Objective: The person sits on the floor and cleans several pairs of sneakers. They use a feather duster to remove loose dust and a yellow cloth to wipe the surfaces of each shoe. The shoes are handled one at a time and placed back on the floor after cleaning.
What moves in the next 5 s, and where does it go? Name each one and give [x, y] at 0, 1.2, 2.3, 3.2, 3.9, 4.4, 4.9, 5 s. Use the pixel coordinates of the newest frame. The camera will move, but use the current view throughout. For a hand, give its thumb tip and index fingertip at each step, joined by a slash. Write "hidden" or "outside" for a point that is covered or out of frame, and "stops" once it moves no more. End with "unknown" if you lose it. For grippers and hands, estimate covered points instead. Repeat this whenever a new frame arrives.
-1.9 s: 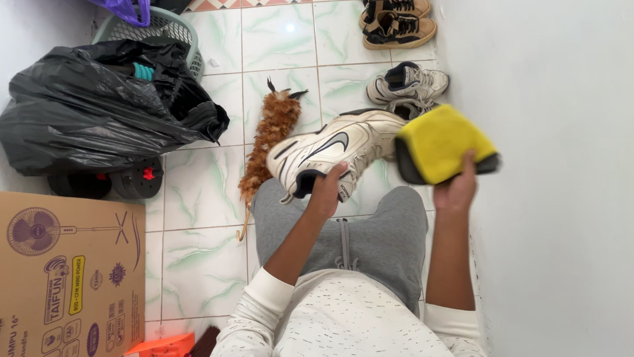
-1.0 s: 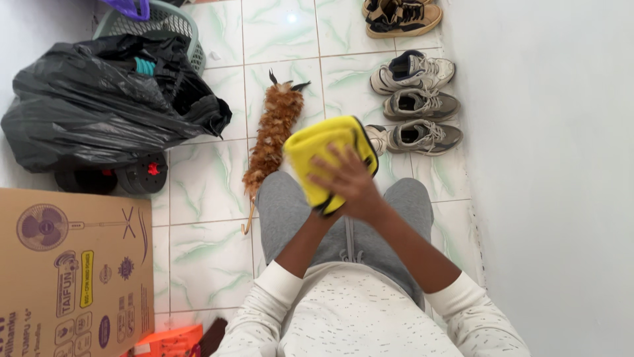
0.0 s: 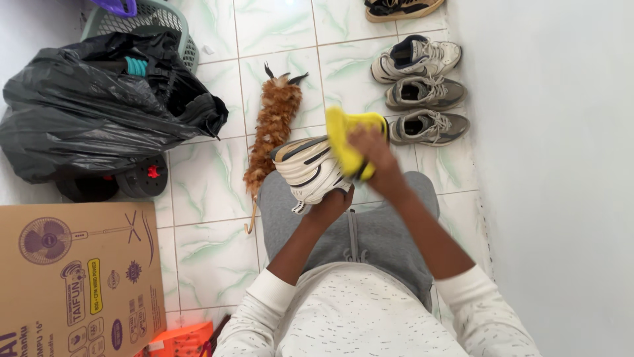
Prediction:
yellow cloth with black trim: [355, 142] [388, 139] [393, 131] [342, 130] [364, 88] [360, 89] [359, 98] [356, 130]
white Nike sneaker: [312, 171] [316, 148] [352, 129] [325, 90] [332, 88] stops
white Nike sneaker: [416, 60] [416, 60] [416, 60] [416, 60] [416, 60] [408, 58] [376, 48] [363, 77]
left hand: [352, 186]/[349, 169] [349, 163]/[350, 153] [324, 132]/[337, 129] [306, 108]/[317, 101] [324, 131]/[326, 126] [346, 157]/[352, 157] [330, 133]/[341, 135] [326, 118]/[342, 122]
right hand: [350, 158]/[351, 141] [374, 162]/[367, 145] [387, 163]/[383, 143] [335, 111]/[344, 112] [364, 63]/[381, 62] [368, 59]/[381, 61] [363, 80]/[372, 68] [357, 114]/[362, 100]

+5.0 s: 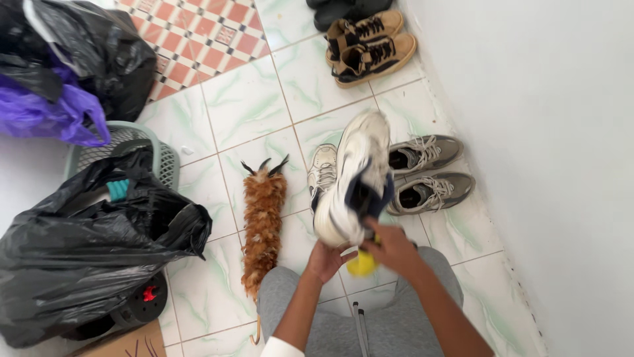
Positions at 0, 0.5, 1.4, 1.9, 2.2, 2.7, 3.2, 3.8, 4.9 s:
yellow cloth with black trim: [364, 261] [407, 350] [370, 296] [357, 281] [359, 304] [357, 339] [415, 308] [397, 321] [409, 277]
white Nike sneaker: [357, 178] [343, 272] [365, 299] [376, 316] [364, 319] [331, 259] [344, 266] [307, 271] [332, 319]
left hand: [327, 230]/[345, 229] [326, 283]/[349, 272] [352, 303]/[357, 279] [354, 296]/[351, 270] [332, 290]/[349, 274] [318, 289]/[343, 276] [337, 286]/[335, 265] [283, 281]/[306, 256] [330, 339]/[349, 322]
right hand: [361, 243]/[362, 221] [422, 307]/[418, 298] [382, 328]/[373, 305] [378, 320]/[353, 301] [381, 352]/[358, 340] outside [405, 330]/[413, 312] [407, 334]/[401, 323] [415, 293]/[409, 278]

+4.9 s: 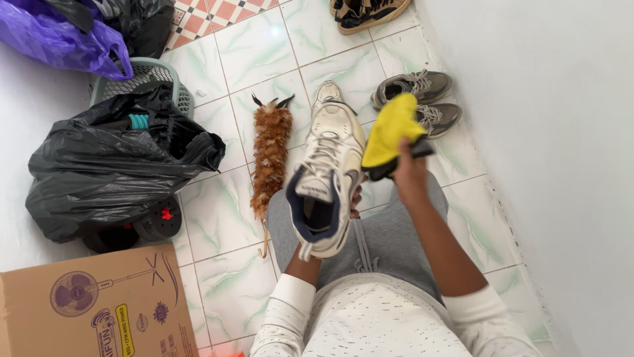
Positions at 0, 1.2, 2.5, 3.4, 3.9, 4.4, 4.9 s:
yellow cloth with black trim: [393, 134] [388, 127] [370, 146] [462, 130] [416, 81] [347, 162] [337, 162]
white Nike sneaker: [326, 178] [349, 183] [333, 160] [330, 167] [345, 175] [315, 159] [319, 141]
left hand: [324, 190]/[341, 182] [327, 184]/[352, 180] [352, 187]/[303, 156] [316, 174]/[328, 166] [311, 177]/[343, 177] [297, 155]/[323, 145] [301, 158]/[324, 146]
right hand: [397, 143]/[394, 141] [379, 142]/[384, 135] [375, 171]/[383, 171] [460, 110]/[443, 105] [406, 124]/[401, 95] [356, 199]/[347, 176] [352, 194]/[336, 171]

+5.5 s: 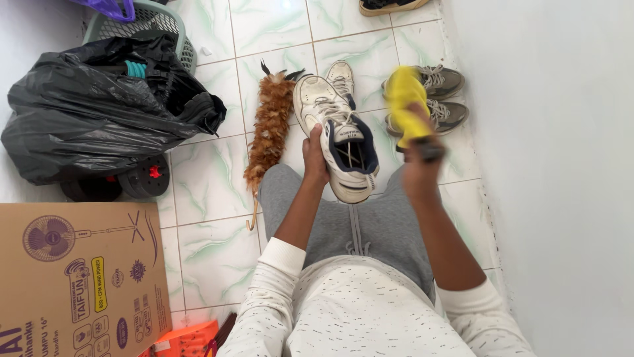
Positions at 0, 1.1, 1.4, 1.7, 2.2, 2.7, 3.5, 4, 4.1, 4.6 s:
yellow cloth with black trim: [409, 107] [369, 159] [373, 176] [373, 137] [357, 161] [394, 220] [384, 206] [362, 160] [357, 146] [347, 139]
white Nike sneaker: [341, 82] [341, 82] [341, 82] [341, 82] [341, 82] [341, 82] [341, 82] [319, 76] [314, 73] [309, 73]
white Nike sneaker: [336, 139] [323, 145] [318, 144] [319, 139] [318, 136] [327, 143] [376, 139] [358, 108] [354, 99] [344, 89]
left hand: [315, 125]/[325, 127] [294, 131]/[314, 118] [290, 136]/[306, 121] [306, 140]/[323, 127] [304, 140]/[326, 128] [303, 130]/[323, 125] [335, 126]/[338, 143] [315, 130]/[322, 138] [311, 125]/[319, 133] [309, 113]/[313, 126]
right hand: [401, 139]/[401, 120] [368, 182]/[363, 184] [381, 180]/[382, 178] [358, 169]/[368, 138] [361, 204]/[349, 186] [415, 184]/[404, 180] [390, 166]/[384, 168] [370, 126]/[370, 129] [365, 115]/[367, 120] [353, 110]/[360, 119]

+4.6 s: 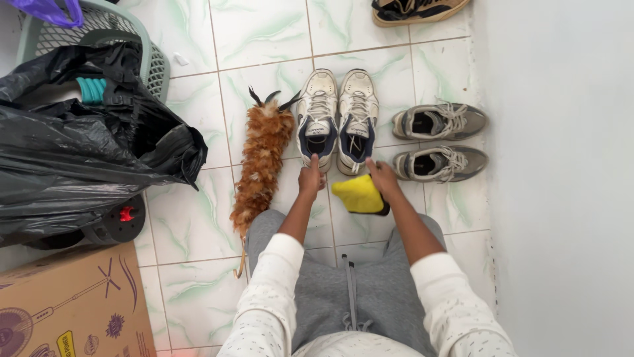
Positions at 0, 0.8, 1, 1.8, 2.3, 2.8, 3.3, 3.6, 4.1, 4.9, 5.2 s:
yellow cloth with black trim: [360, 194] [371, 233] [369, 220] [372, 220] [372, 220] [372, 220] [357, 219] [355, 216] [398, 226] [503, 228] [418, 187]
white Nike sneaker: [317, 119] [343, 140] stops
white Nike sneaker: [357, 121] [376, 132] stops
grey sneaker: [440, 164] [440, 164] [440, 164] [460, 166] [410, 216] [348, 239] [319, 222] [322, 219] [333, 221] [377, 214] [386, 210]
left hand: [316, 158]/[320, 170] [359, 232]/[354, 224] [356, 222]/[338, 212] [366, 231]/[368, 224] [366, 235]/[379, 232] [330, 264]/[342, 246] [312, 242]/[306, 221] [316, 238]/[307, 220] [324, 231]/[318, 217] [369, 236]/[359, 204] [387, 211]/[377, 179]
right hand: [368, 159]/[374, 163] [390, 227]/[398, 216] [389, 222]/[407, 210] [436, 175]/[425, 182] [414, 262]/[400, 265] [369, 277]/[359, 283] [365, 218]/[383, 197] [361, 220]/[373, 205] [394, 249]/[409, 228] [486, 242]/[485, 222] [410, 228]/[423, 201]

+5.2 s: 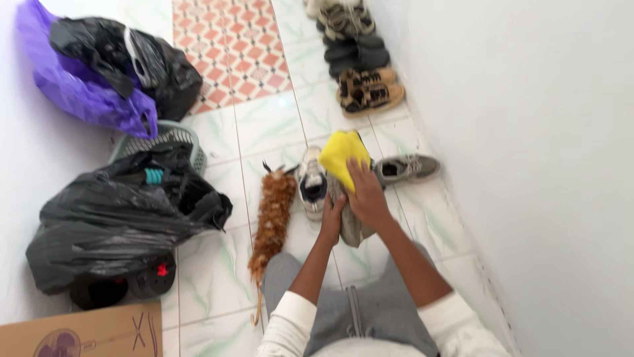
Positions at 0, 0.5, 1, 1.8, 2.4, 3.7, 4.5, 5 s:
yellow cloth with black trim: [345, 157] [423, 125] [351, 151] [353, 148] [398, 128] [360, 208] [342, 192] [345, 181]
grey sneaker: [349, 213] [355, 167] [339, 115] [348, 156] [363, 157] [335, 155] [325, 150] [357, 159]
left hand: [341, 197]/[336, 187] [346, 169]/[339, 159] [337, 144]/[341, 134] [334, 155]/[342, 146] [378, 174]/[342, 151] [319, 158]/[332, 152] [322, 159]/[332, 158] [348, 174]/[349, 167]
right hand: [351, 191]/[349, 164] [421, 144]/[422, 135] [366, 186]/[357, 166] [363, 175]/[349, 154] [394, 154]/[404, 129] [377, 216]/[375, 206] [359, 209]/[352, 199] [358, 189]/[353, 167]

